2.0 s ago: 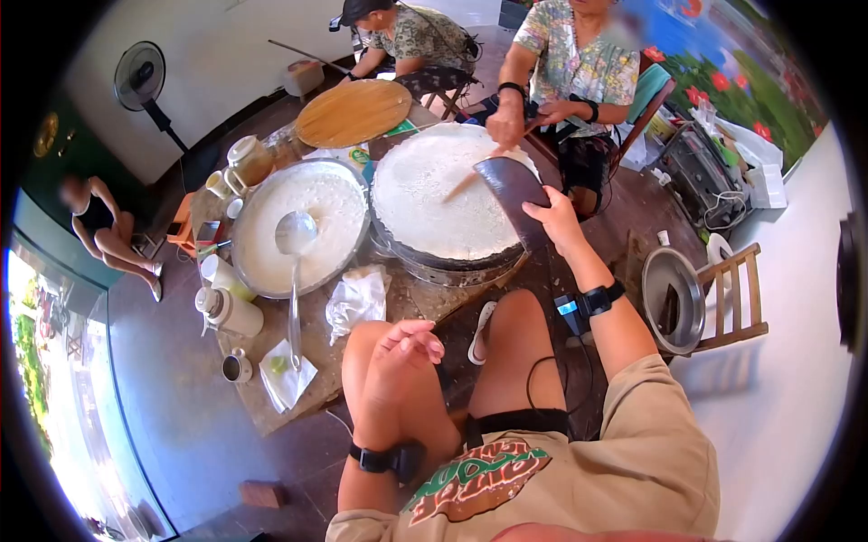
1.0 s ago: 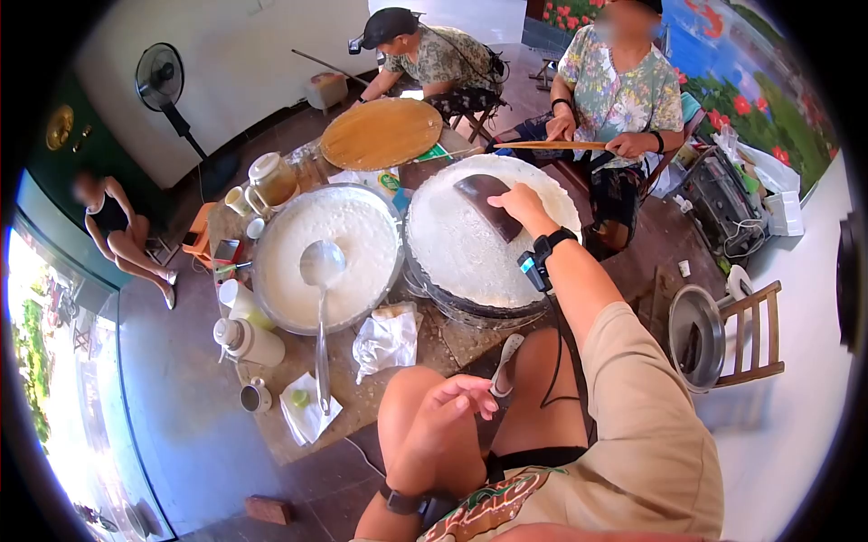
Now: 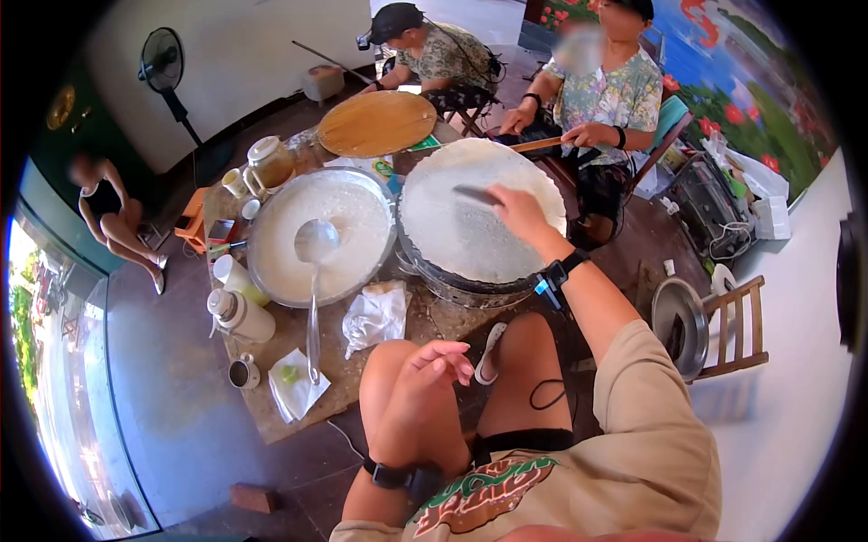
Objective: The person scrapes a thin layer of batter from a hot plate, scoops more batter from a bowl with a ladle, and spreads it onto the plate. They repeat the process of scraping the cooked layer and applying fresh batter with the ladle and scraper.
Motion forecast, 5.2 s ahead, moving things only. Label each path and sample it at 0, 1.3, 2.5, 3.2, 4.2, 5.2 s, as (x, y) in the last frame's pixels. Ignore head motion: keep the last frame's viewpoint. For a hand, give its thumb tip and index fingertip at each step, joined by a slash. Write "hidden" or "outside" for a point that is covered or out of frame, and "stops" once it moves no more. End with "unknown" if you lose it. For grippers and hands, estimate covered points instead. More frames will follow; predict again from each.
dark half-round scraper: (476, 195) (533, 359) (523, 360) (518, 358) (521, 351) (435, 289)
left hand: (439, 364)/(461, 348) (388, 423)/(405, 356) (446, 404)/(479, 388) (445, 409)/(481, 389) (448, 401)/(482, 379) (401, 419)/(443, 397)
right hand: (502, 211)/(490, 195) (545, 359)/(528, 355) (536, 363)/(518, 352) (531, 356)/(514, 358) (527, 359)/(516, 350) (445, 297)/(452, 256)

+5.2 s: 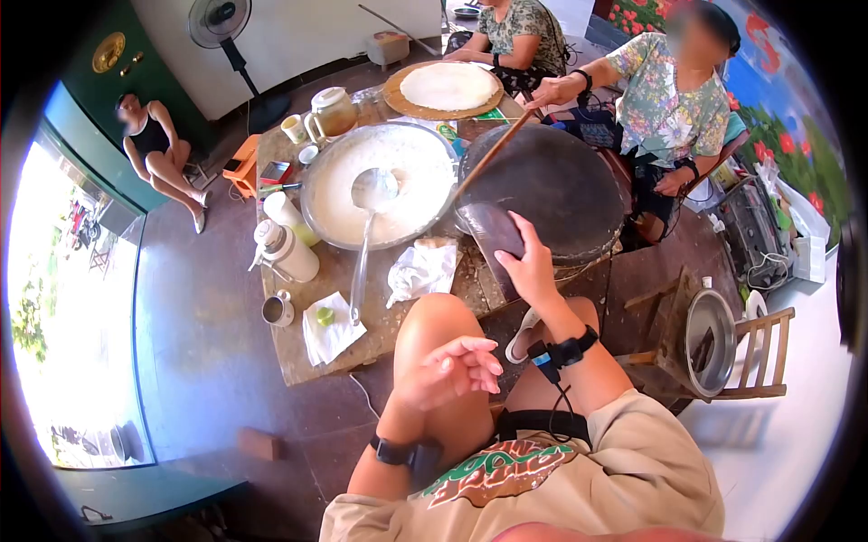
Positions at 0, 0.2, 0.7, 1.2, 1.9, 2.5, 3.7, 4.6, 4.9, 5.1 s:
dark half-round scraper: (494, 244) (508, 259) (576, 321) (552, 326) stops
long metal ladle: (366, 233) (366, 233) (366, 233) (371, 232) (326, 148) (342, 161) (380, 196) (334, 154) (328, 137) (328, 136)
left hand: (446, 361)/(491, 346) (454, 362)/(499, 345) (333, 282)/(327, 262) (369, 260)/(377, 268) (336, 214)/(333, 219) (345, 238)/(330, 227) (363, 270)/(354, 255) (306, 228)/(297, 205) (300, 219)/(289, 195) (299, 219)/(290, 194)
right hand: (502, 253)/(515, 215) (512, 259)/(517, 226) (581, 312)/(569, 314) (562, 322)/(552, 321) stops

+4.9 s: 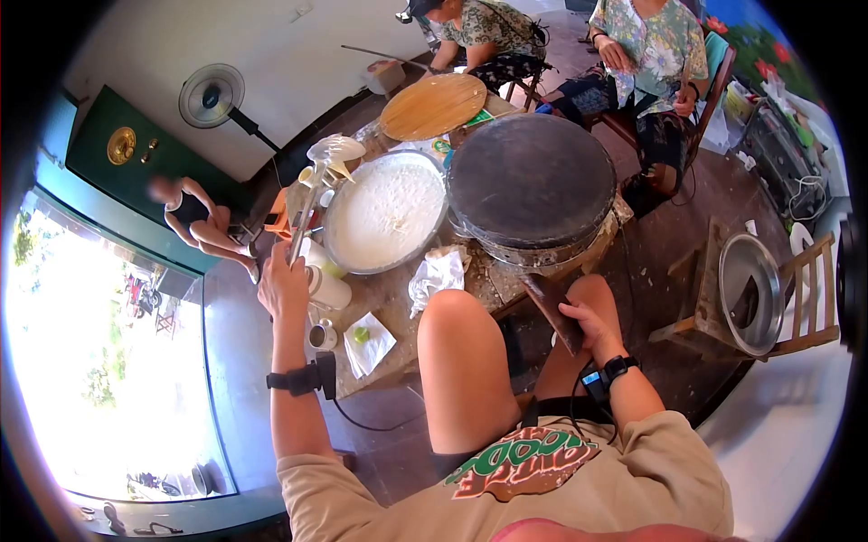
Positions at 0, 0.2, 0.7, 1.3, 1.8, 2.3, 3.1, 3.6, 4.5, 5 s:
dark half-round scraper: (552, 310) (553, 311) (552, 310) (616, 87) (544, 277) (573, 312) (564, 310) (563, 310) (563, 308) (554, 314)
long metal ladle: (315, 190) (315, 188) (312, 190) (310, 207) (313, 244) (318, 232) (344, 237) (346, 237) (356, 237) (375, 242)
left hand: (299, 261)/(287, 245) (298, 261)/(287, 244) (299, 263)/(284, 250) (306, 277)/(291, 262) (311, 299)/(301, 290) (311, 286)/(302, 277) (332, 292)/(323, 285) (337, 288)/(328, 285) (342, 278)/(341, 278) (355, 269)/(350, 278)
right hand: (563, 307)/(551, 299) (563, 307)/(551, 299) (563, 306)/(551, 299) (619, 78)/(579, 67) (548, 274)/(543, 254) (580, 306)/(568, 306) (574, 301)/(566, 308) (574, 304)/(565, 307) (570, 301)/(559, 304) (563, 307)/(551, 304)

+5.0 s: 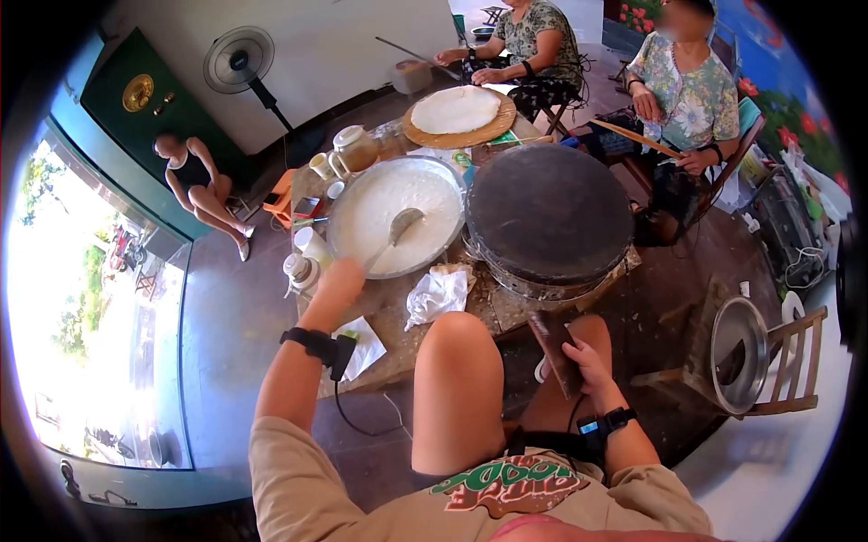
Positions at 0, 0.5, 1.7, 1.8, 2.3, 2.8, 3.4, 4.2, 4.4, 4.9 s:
dark half-round scraper: (555, 351) (449, 205) (418, 217) (414, 214) (403, 202) (409, 173) (426, 183) (419, 174) (422, 172) (427, 170)
long metal ladle: (384, 247) (380, 261) (366, 253) (365, 245) (352, 224) (340, 225) (322, 223) (302, 203) stops
left hand: (359, 272)/(352, 279) (363, 285)/(368, 298) (370, 272)/(369, 280) (370, 264)/(368, 271) (357, 241)/(350, 247) (339, 244)/(338, 251) (315, 244)/(316, 252) (267, 239)/(274, 247) stops
right hand: (565, 346)/(553, 341) (452, 202)/(464, 176) (422, 215)/(422, 221) (417, 214)/(417, 219) (404, 210)/(413, 210) (419, 171)/(415, 173) (429, 174)/(432, 181) (417, 165)/(420, 172) stops

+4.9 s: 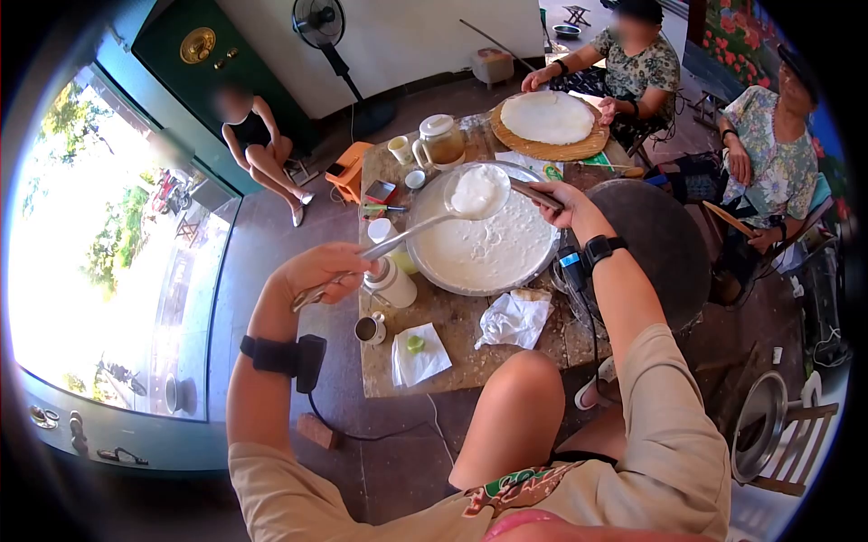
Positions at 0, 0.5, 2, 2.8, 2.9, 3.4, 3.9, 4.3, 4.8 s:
dark half-round scraper: (534, 194) (533, 188) (522, 209) (517, 169) (516, 169) (513, 207) (526, 217) (540, 205) (527, 243)
long metal ladle: (422, 226) (433, 223) (411, 219) (428, 249) (424, 251) (431, 254) (439, 250) (428, 248) (410, 236)
left hand: (365, 262)/(373, 270) (367, 259)/(372, 267) (395, 243)/(398, 252) (419, 274)/(415, 284) (415, 276)/(412, 285) (420, 281)/(420, 288) (422, 274)/(425, 280) (415, 273)/(417, 281) (389, 262)/(396, 269)
right hand: (530, 182)/(531, 192) (536, 180)/(538, 190) (531, 206)/(542, 192) (528, 168)/(537, 155) (525, 168)/(534, 155) (524, 209)/(532, 196) (540, 225)/(547, 209) (553, 211)/(562, 198) (541, 235)/(535, 238)

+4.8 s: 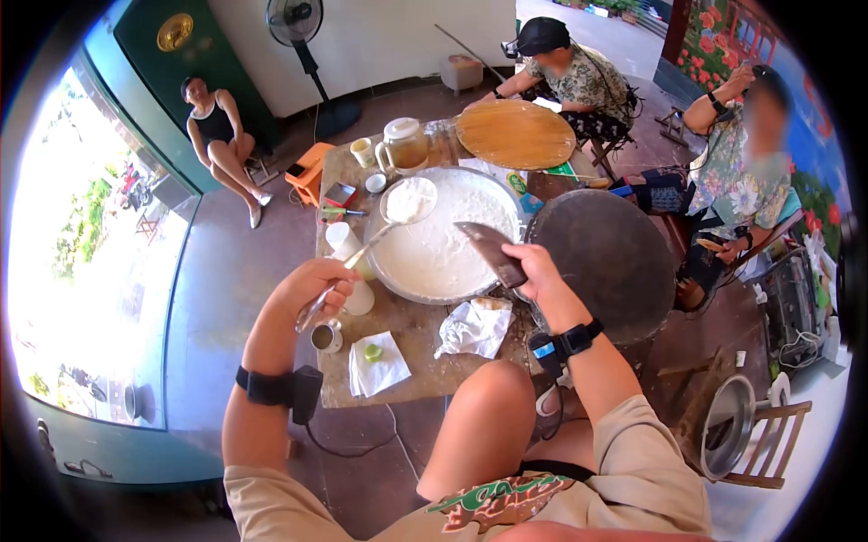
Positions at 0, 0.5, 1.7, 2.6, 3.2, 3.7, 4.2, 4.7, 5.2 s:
dark half-round scraper: (491, 251) (452, 245) (472, 246) (499, 228) (489, 232) (511, 221) (479, 213) (486, 233) (486, 237)
long metal ladle: (372, 241) (387, 231) (418, 232) (380, 247) (391, 264) (389, 264) (397, 276) (384, 274) (383, 268)
left hand: (349, 269)/(355, 276) (366, 263)/(371, 267) (399, 260)/(401, 267) (374, 272)/(376, 278) (382, 292)/(383, 296) (381, 299)/(386, 303) (392, 309)/(396, 313) (376, 303)/(376, 307) (377, 293)/(377, 301)
right hand: (505, 243)/(499, 246) (467, 249)/(460, 255) (476, 249)/(472, 250) (508, 224)/(505, 224) (501, 227)/(500, 231) (519, 217)/(520, 210) (504, 225)/(508, 211) (499, 252)/(486, 242) (500, 261)/(487, 250)

